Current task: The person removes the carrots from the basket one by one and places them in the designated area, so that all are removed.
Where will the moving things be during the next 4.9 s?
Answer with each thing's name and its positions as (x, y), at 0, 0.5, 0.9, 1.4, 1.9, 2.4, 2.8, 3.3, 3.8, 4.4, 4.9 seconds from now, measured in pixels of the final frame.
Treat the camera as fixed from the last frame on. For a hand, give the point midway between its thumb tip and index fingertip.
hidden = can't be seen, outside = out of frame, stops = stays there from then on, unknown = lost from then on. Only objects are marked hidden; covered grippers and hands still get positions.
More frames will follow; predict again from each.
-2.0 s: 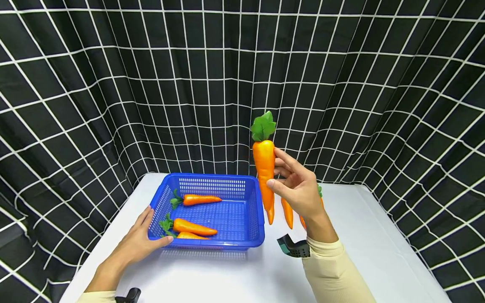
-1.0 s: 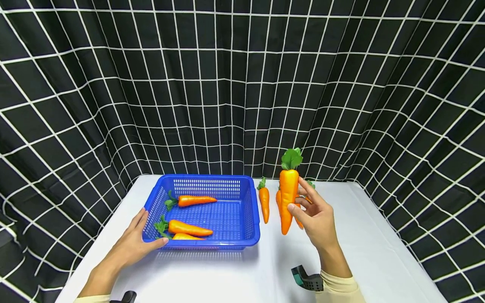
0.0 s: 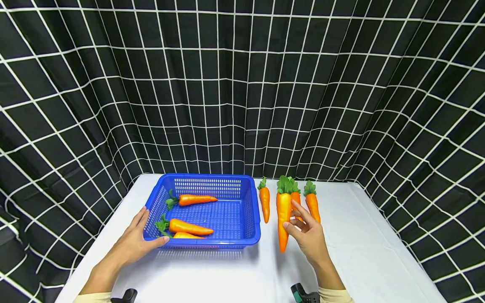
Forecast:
orange toy carrot with green leaves: (283, 215) (279, 227) (275, 239) (274, 243) (274, 243) (275, 245) (275, 246) (276, 218) stops
right hand: (292, 213) (287, 225) (282, 235) (281, 240) (281, 241) (282, 243) (284, 240) (297, 198) (279, 161) (228, 159) (215, 165)

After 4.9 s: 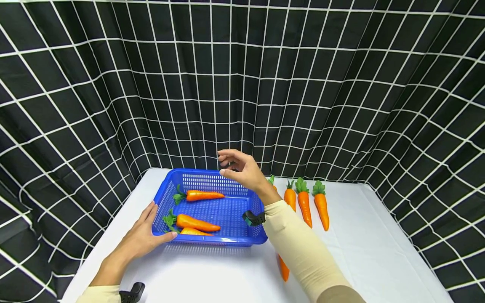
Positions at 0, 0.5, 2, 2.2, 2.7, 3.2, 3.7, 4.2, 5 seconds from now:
orange toy carrot with spreading leaves: (199, 195) (199, 195) (199, 195) (199, 196) (200, 201) (200, 204) (201, 202) (199, 191) (208, 170)
right hand: (225, 163) (215, 171) (204, 192) (206, 194) (207, 199) (206, 204) (203, 200) (203, 189) (215, 167)

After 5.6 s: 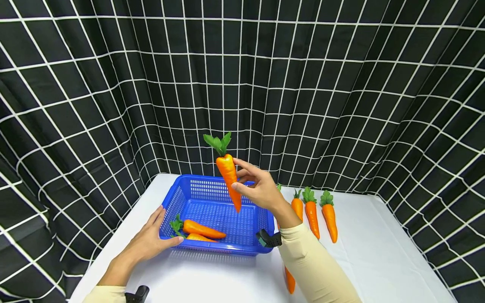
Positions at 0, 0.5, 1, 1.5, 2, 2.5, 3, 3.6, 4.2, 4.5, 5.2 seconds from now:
orange toy carrot with spreading leaves: (229, 174) (253, 179) (282, 185) (310, 190) (323, 198) (331, 207) (328, 220) (320, 239) (314, 256) (313, 261) (314, 262)
right hand: (239, 173) (263, 179) (293, 186) (321, 193) (334, 200) (341, 211) (338, 220) (328, 237) (321, 251) (319, 256) (320, 258)

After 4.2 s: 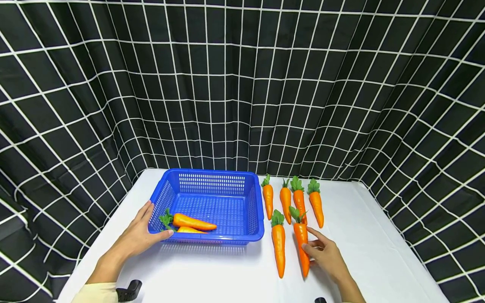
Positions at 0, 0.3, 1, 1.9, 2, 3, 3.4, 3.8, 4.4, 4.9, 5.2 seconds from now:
orange toy carrot with spreading leaves: (302, 242) (301, 247) (302, 249) (289, 236) stops
right hand: (309, 237) (307, 242) (307, 243) (324, 223) (325, 221) (339, 200) (333, 192) (306, 180) (256, 157) (227, 156) (210, 160)

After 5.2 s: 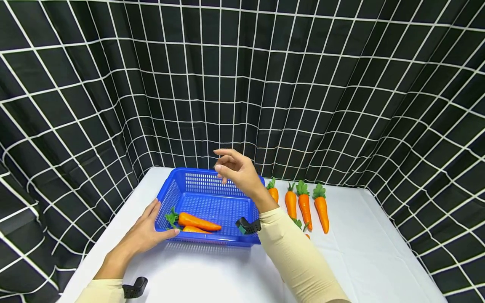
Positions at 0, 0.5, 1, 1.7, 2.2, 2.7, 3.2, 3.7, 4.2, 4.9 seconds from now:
yellow-orange toy carrot with green leaves: (193, 221) (193, 221) (193, 221) (193, 221) (194, 223) (193, 222) (190, 218) (188, 208) (195, 196) (215, 182)
right hand: (220, 160) (207, 173) (199, 195) (197, 216) (197, 223) (196, 222) (193, 216) (194, 207) (201, 194) (225, 182)

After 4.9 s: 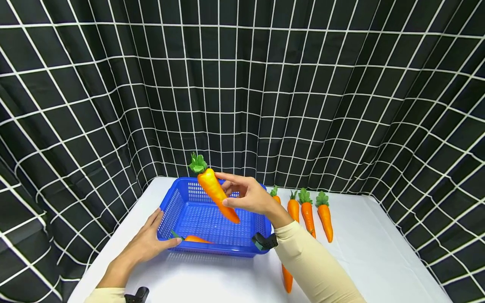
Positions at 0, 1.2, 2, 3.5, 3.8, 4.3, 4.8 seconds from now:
yellow-orange toy carrot with green leaves: (214, 189) (268, 193) (304, 200) (329, 235) (330, 242) (327, 254) (326, 263)
right hand: (224, 189) (279, 194) (318, 204) (341, 235) (340, 242) (337, 251) (335, 261)

